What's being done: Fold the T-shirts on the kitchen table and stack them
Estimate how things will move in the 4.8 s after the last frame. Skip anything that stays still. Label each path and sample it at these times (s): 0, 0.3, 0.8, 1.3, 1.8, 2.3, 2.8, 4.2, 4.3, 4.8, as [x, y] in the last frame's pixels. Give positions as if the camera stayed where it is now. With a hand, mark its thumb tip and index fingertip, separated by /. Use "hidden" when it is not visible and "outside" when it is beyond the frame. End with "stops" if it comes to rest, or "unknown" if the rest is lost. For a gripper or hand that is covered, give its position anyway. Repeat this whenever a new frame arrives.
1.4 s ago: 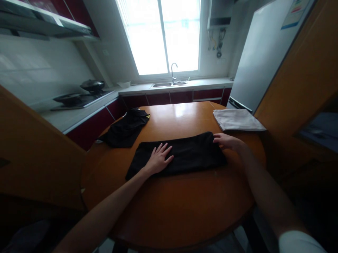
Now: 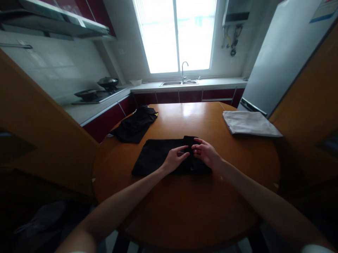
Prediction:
plain black T-shirt: [170, 156] [175, 158] [161, 156] [159, 157] [159, 157] [159, 157] [162, 157] [157, 154] stops
left hand: [190, 154]/[189, 147] [182, 145]/[181, 141] [154, 145]/[156, 141] [147, 154]/[150, 144] [145, 155]/[151, 141] [145, 155]/[150, 141] [162, 149]/[161, 140] [180, 151]/[180, 154] [180, 150]/[180, 154] [179, 153]/[173, 149]
right hand: [196, 148]/[196, 139] [201, 142]/[198, 140] [179, 175]/[172, 162] [181, 173]/[170, 165] [178, 171]/[169, 167] [184, 173]/[169, 165] [174, 176]/[167, 164] [181, 147]/[183, 149] [183, 145]/[184, 148] [182, 144]/[177, 149]

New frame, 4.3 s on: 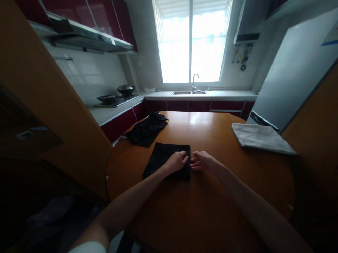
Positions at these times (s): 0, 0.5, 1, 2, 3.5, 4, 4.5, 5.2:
plain black T-shirt: [167, 159] [165, 157] [180, 146] [264, 130] [260, 132] [261, 131] [261, 132] [260, 134]
left hand: [189, 157]/[188, 160] [187, 159]/[182, 155] [179, 133]/[178, 128] [243, 133]/[240, 118] unknown
right hand: [191, 152]/[193, 155] [191, 151]/[185, 155] [189, 151]/[185, 154] [279, 125]/[284, 118] [272, 126]/[277, 119] [270, 130]/[274, 128] [260, 126]/[262, 122] [266, 119]/[271, 115]

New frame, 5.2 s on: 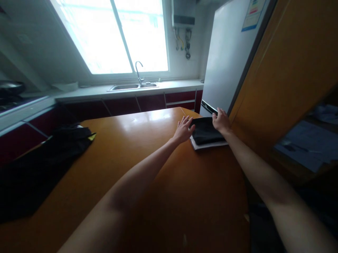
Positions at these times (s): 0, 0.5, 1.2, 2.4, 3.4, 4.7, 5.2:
black T-shirt with yellow and white print: [45, 165] [45, 165] [45, 165] [97, 181] [96, 200] [136, 201] [136, 201]
crumpled white T-shirt: hidden hidden hidden outside outside [20, 208] outside
left hand: [194, 126]/[193, 119] [141, 169]/[141, 157] [94, 190]/[97, 178] [52, 194]/[52, 185] [47, 193]/[64, 179] [26, 192]/[36, 189] [46, 194]/[41, 188]
right hand: [213, 115]/[216, 109] [160, 158]/[160, 151] [145, 178]/[146, 169] [138, 181]/[137, 173] [121, 208]/[112, 199] [133, 193]/[133, 179] [136, 189]/[136, 176]

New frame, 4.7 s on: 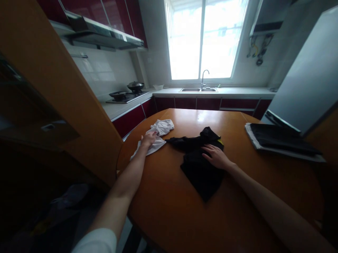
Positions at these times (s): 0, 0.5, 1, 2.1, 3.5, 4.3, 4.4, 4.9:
black T-shirt with yellow and white print: [201, 160] [201, 160] [202, 159] [214, 160] [219, 158] [209, 125] [210, 105] [205, 115]
crumpled white T-shirt: [154, 137] [144, 136] [147, 133] stops
left hand: [156, 131]/[156, 133] [159, 137]/[156, 134] [183, 140]/[185, 134] [196, 142]/[202, 138] [185, 141]/[183, 141] [180, 101]/[176, 103] [179, 84]/[176, 84] [171, 116]/[174, 116]
right hand: [203, 154]/[201, 147] [204, 153]/[203, 146] [204, 152]/[203, 146] [196, 157]/[200, 163] [236, 128]/[234, 129] [241, 93]/[240, 91] [249, 71]/[249, 68] [239, 113]/[231, 112]

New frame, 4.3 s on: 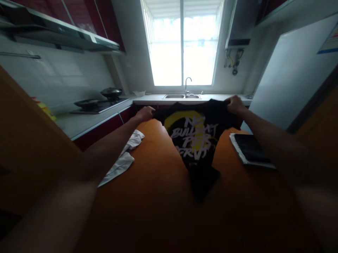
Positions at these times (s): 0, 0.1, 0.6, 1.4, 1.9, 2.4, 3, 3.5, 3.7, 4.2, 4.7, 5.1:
black T-shirt with yellow and white print: [194, 141] [195, 119] [190, 130] [188, 154] [188, 154] [188, 165] [189, 170] [191, 174] [191, 174] [190, 175] [190, 174] [192, 184]
left hand: [161, 116]/[156, 118] [158, 97]/[155, 97] [151, 134]/[155, 133] [144, 173]/[140, 176] [158, 168]/[156, 157] [157, 166]/[158, 159] [161, 166]/[157, 157] [179, 190]/[181, 175] [182, 216]/[189, 200] [180, 226]/[183, 211] [172, 216]/[176, 211] outside/[173, 250]
right hand: [225, 107]/[223, 105] [230, 86]/[230, 82] [224, 129]/[216, 126] [221, 177]/[217, 174] [215, 168]/[220, 158] [221, 167]/[220, 161] [224, 168]/[232, 162] [208, 182]/[207, 177] [207, 214]/[206, 208] [207, 201]/[206, 201] [221, 208]/[220, 213] [229, 241]/[234, 249]

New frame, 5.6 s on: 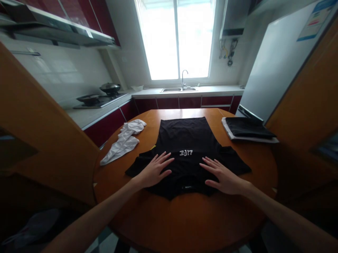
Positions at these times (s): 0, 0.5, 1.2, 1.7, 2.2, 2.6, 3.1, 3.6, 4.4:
black T-shirt with yellow and white print: [186, 151] [186, 151] [186, 160] [186, 153] [186, 150] [187, 142] [187, 144] [187, 148] [187, 148]
left hand: [172, 170]/[176, 158] [177, 143]/[178, 138] [169, 120]/[165, 119] [163, 111]/[161, 107] [177, 118]/[180, 115] [185, 180]/[186, 172] [181, 174]/[186, 177] [187, 156]/[189, 149] [183, 155]/[183, 146]
right hand: [205, 181]/[199, 164] [200, 156]/[196, 149] unknown

